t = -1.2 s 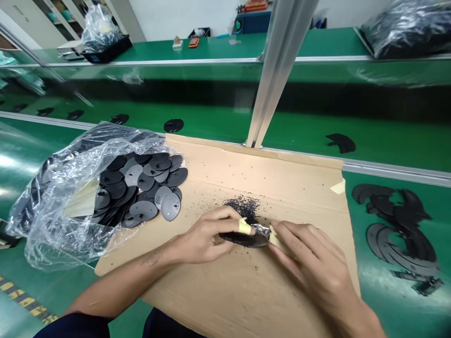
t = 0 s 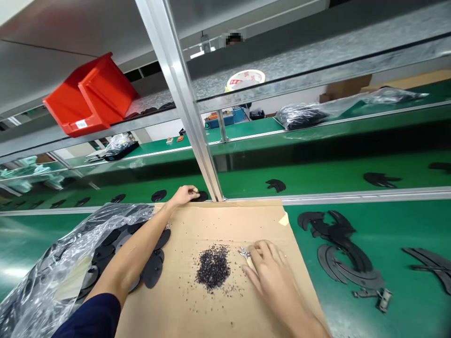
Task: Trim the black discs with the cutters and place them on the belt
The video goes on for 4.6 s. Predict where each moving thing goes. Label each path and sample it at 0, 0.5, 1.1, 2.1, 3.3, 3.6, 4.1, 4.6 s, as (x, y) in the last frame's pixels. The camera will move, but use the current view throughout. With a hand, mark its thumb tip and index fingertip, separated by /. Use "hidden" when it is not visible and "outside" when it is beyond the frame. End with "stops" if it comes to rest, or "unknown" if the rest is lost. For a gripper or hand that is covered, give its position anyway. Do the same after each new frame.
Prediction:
yellow-handled cutters: (249, 260) (250, 262) (251, 263) (245, 252) stops
black oval disc assembly: (200, 196) (200, 194) (154, 198) stops
black curved plastic piece: (276, 185) (276, 185) (270, 191) (242, 253) (225, 279) (222, 284) (220, 286) (214, 290)
black oval disc: hidden hidden hidden (139, 228) (202, 275) (208, 279) (206, 281) (203, 287)
left hand: (200, 193)/(199, 190) (203, 191)/(200, 191) (275, 187)/(272, 183) (138, 226)/(143, 229) (203, 270)/(202, 266) (207, 271)/(207, 259) (206, 272)/(204, 261) (205, 290)/(209, 266)
right hand: (248, 258)/(247, 252) (246, 263)/(248, 255) (248, 259)/(250, 252) (231, 245)/(228, 239) (210, 276)/(217, 278) (207, 282)/(215, 280) (207, 284)/(215, 283) (211, 287)/(210, 292)

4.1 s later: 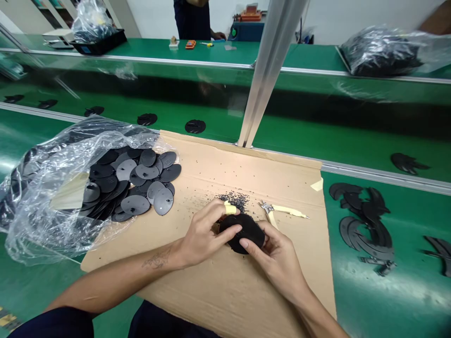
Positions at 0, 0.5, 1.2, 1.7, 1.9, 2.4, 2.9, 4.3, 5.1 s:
yellow-handled cutters: (276, 212) (276, 212) (276, 212) (276, 212) (276, 212) (273, 214) (257, 233) (251, 243) (259, 235)
black curved plastic piece: (247, 235) (243, 239) (242, 249) (241, 247) (240, 241) (236, 226) (228, 224) (229, 216) (233, 239)
black oval disc: (238, 231) (241, 241) (242, 256) (240, 253) (239, 245) (236, 230) (226, 228) (227, 218) (232, 241)
left hand: (240, 223)/(239, 213) (246, 246)/(251, 223) (241, 247)/(253, 233) (242, 259)/(253, 237) (242, 250)/(252, 228) (235, 230)/(241, 218) (228, 225)/(236, 212) (222, 207)/(218, 199) (223, 224)/(242, 217)
right hand: (240, 235)/(242, 232) (247, 240)/(242, 242) (246, 244)/(247, 259) (247, 243)/(248, 254) (244, 241)/(239, 233) (258, 223)/(264, 198) (254, 232)/(247, 212) (250, 242)/(240, 224) (258, 238)/(254, 215)

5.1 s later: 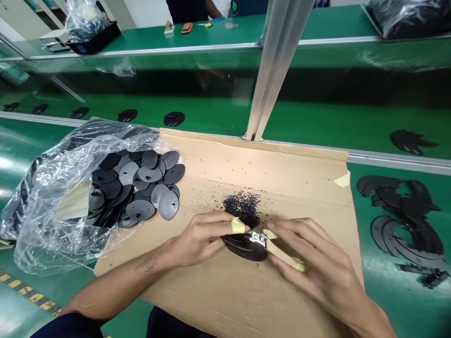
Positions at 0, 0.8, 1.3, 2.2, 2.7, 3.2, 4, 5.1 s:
yellow-handled cutters: (276, 248) (276, 245) (288, 226) (286, 221) (290, 215) (294, 209) stops
black curved plastic piece: (245, 246) (244, 240) (231, 215) (217, 130) (203, 125) stops
black oval disc: (244, 246) (243, 240) (230, 215) (217, 130) (203, 125) stops
black curved plastic piece: (412, 142) (412, 142) (412, 142) (412, 142) (413, 151) (377, 135) (283, 221) (266, 244)
black oval disc: hidden hidden hidden hidden hidden hidden (149, 164) (248, 236)
left hand: (233, 234)/(254, 228) (233, 234)/(254, 225) (232, 221)/(242, 220) (270, 152)/(251, 157) (427, 161)/(421, 164) (390, 142)/(411, 128) (152, 171)/(159, 177) (243, 226)/(245, 211)
right hand: (275, 250)/(270, 227) (275, 248)/(271, 232) (286, 227)/(285, 211) (278, 226)/(293, 213) (272, 230)/(291, 214) (320, 226)/(326, 212) (280, 224)/(274, 210) (262, 246)/(267, 243)

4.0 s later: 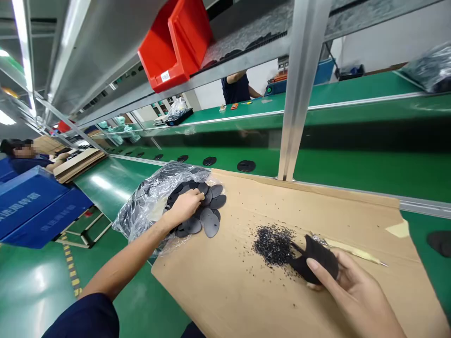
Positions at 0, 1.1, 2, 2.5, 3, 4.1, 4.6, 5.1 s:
black curved plastic piece: (314, 260) (296, 278) (289, 281) (280, 283) (279, 289) (277, 283) (269, 297) (278, 289)
black oval disc: (200, 194) (277, 264) (278, 274) (276, 281) (275, 287) (274, 281) (269, 298) (276, 288)
left hand: (201, 200)/(204, 205) (272, 253)/(273, 241) (282, 272)/(276, 273) (282, 287)/(288, 269) (279, 286)/(288, 275) (278, 295)/(290, 270) (280, 285)/(280, 290) (274, 274)/(290, 290)
right hand: (306, 255)/(303, 247) (288, 270)/(296, 277) (285, 276)/(292, 288) (293, 288)/(285, 285) (291, 289)/(282, 291) (288, 287)/(280, 289) (286, 292)/(278, 288) (292, 290)/(287, 286)

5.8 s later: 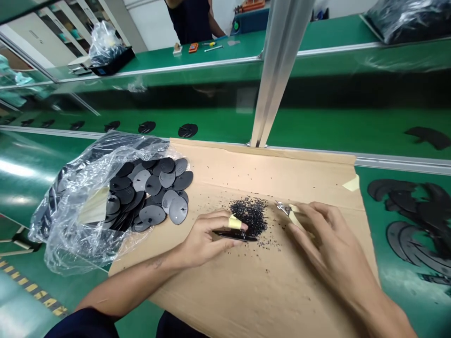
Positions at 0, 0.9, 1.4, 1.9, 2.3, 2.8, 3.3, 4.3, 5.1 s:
yellow-handled cutters: (295, 219) (276, 250) (278, 245) (282, 255) (277, 282) (278, 252) (276, 251) (297, 223) (299, 228)
black curved plastic piece: (237, 235) (240, 245) (232, 237) (241, 224) (242, 240) (246, 245) (245, 252) (236, 218) hidden
black oval disc: (235, 235) (238, 245) (230, 237) (238, 224) (240, 240) (244, 245) (243, 252) (234, 218) hidden
left hand: (244, 242)/(248, 228) (245, 246)/(253, 234) (242, 238)/(247, 226) (237, 222)/(232, 211) (240, 235)/(251, 228) (241, 240)/(251, 229) (242, 246)/(251, 237) (235, 222)/(241, 217) unknown
right hand: (293, 226)/(291, 207) (273, 252)/(265, 232) (274, 246)/(267, 226) (274, 254)/(264, 232) (273, 274)/(261, 248) (274, 251)/(269, 231) (274, 252)/(269, 235) (294, 229)/(292, 214) (291, 228)/(305, 218)

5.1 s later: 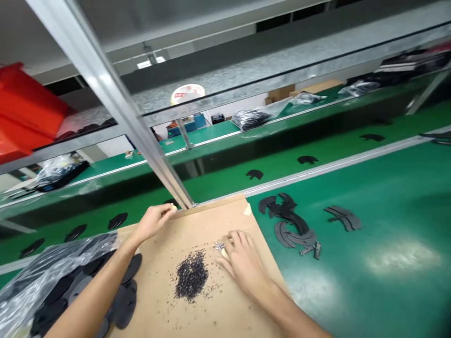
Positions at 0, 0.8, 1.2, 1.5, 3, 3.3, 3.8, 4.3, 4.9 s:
yellow-handled cutters: (224, 252) (222, 240) stops
black curved plastic piece: (255, 174) (238, 181) (197, 256) (209, 253) (197, 264) (190, 271) (192, 275) (190, 275) (181, 286)
black oval disc: hidden hidden hidden (108, 249) (159, 269) (172, 274) (178, 277) (176, 277) (170, 289)
right hand: (219, 255)/(223, 241) (222, 245)/(223, 231) (206, 255)/(195, 242) (203, 259)/(196, 247) (182, 262)/(188, 263) (176, 275)/(187, 279) (178, 277)/(188, 280) (177, 276)/(185, 278) (177, 287)/(176, 288)

